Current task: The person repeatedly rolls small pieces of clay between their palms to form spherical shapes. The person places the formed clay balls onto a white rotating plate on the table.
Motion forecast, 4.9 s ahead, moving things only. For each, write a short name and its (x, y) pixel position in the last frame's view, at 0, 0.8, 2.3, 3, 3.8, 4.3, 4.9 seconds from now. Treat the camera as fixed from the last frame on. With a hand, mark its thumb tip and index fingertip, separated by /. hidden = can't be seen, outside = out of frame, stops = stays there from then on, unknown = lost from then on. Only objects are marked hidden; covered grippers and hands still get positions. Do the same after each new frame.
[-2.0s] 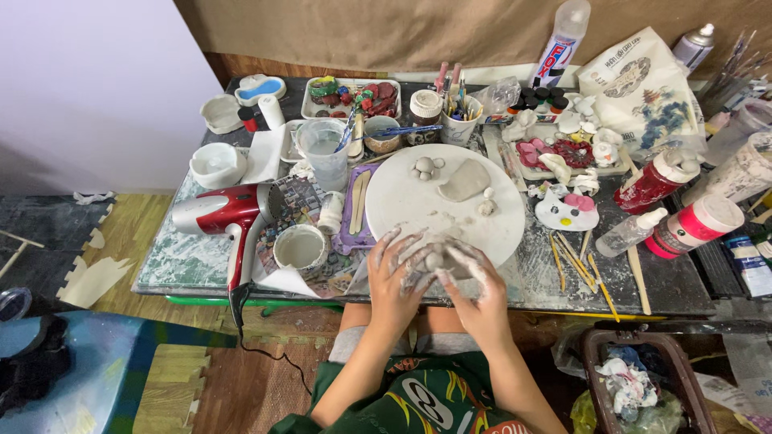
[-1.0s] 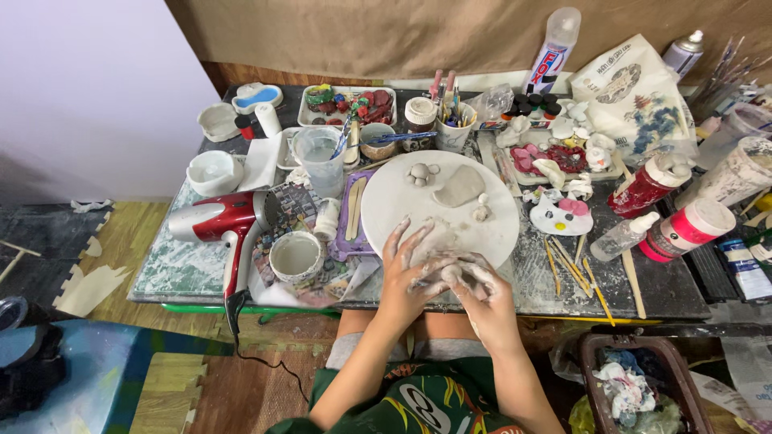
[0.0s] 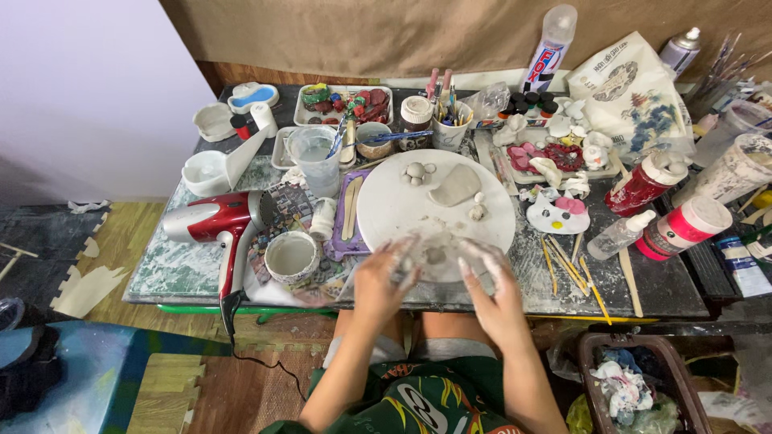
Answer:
turtle-shaped cluster of gray clay balls: (417, 172) (417, 172) (417, 172) (417, 172) (405, 173) (404, 179) (411, 228)
left hand: (422, 268)/(418, 235) (414, 245)/(406, 231) (436, 281)/(443, 247) (398, 246)/(403, 225) (365, 253)/(371, 243) (364, 240)/(369, 227) (385, 234)/(413, 229)
right hand: (456, 272)/(458, 246) (450, 254)/(460, 228) (436, 280)/(442, 260) (462, 239)/(474, 218) (401, 189)/(403, 160) (403, 194)/(403, 165) (407, 247)/(411, 205)

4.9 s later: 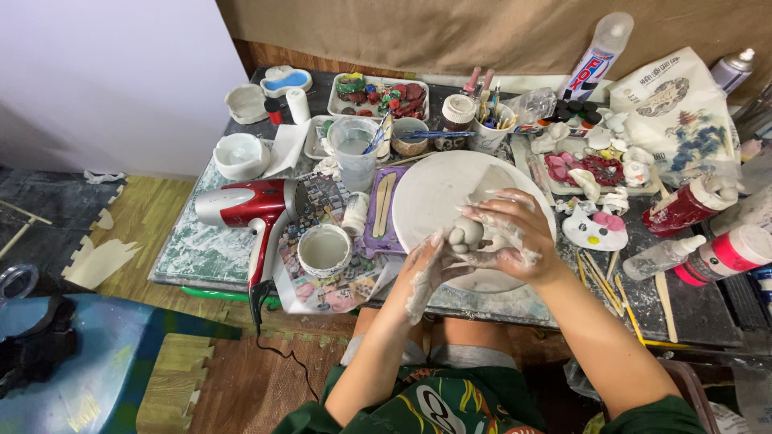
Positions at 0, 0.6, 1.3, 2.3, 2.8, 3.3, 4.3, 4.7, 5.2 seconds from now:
turtle-shaped cluster of gray clay balls: (466, 235) (461, 246) (456, 263) (431, 258) (302, 252) (293, 258) (347, 252) (351, 253) (354, 255)
left hand: (434, 237)/(460, 234) (439, 245)/(457, 239) (433, 250)/(462, 250) (403, 226)/(438, 219) (267, 249)/(290, 222) (260, 254)/(281, 226) (318, 246)/(343, 219) stops
right hand: (461, 254)/(474, 212) (461, 268)/(469, 227) (446, 280)/(455, 242) (436, 286)/(425, 237) (358, 266)/(347, 232) (330, 282)/(316, 248) (372, 303)/(359, 281) (376, 315)/(360, 286) (379, 324)/(372, 293)

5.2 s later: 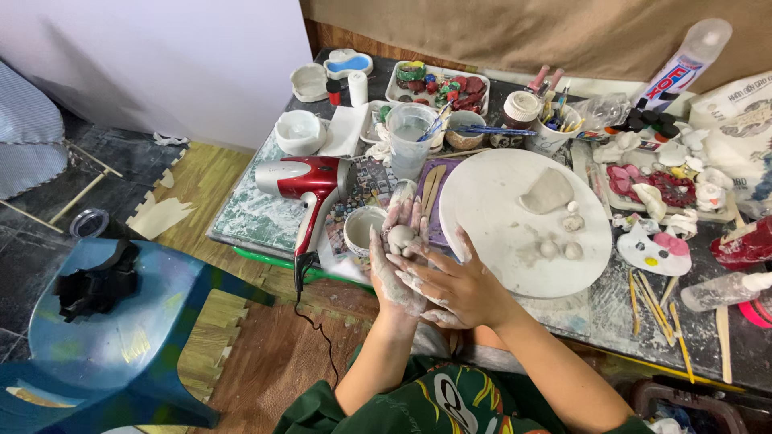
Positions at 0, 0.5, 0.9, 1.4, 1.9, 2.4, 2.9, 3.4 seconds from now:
turtle-shaped cluster of gray clay balls: (402, 240) (411, 239) (429, 242) (446, 254) (482, 269) (500, 247) (498, 218) (505, 226)
left hand: (370, 230)/(398, 204) (379, 231)/(408, 204) (401, 224)/(435, 205) (426, 226)/(461, 224) (469, 225)/(514, 242) (492, 208)/(531, 216) (485, 188)/(516, 189) (487, 203)/(519, 190)
right hand: (417, 311)/(415, 279) (432, 312)/(428, 282) (451, 308)/(439, 270) (498, 308)/(502, 268) (571, 274)/(573, 247) (575, 253)/(584, 237) (533, 237)/(550, 213) (501, 248)/(525, 211)

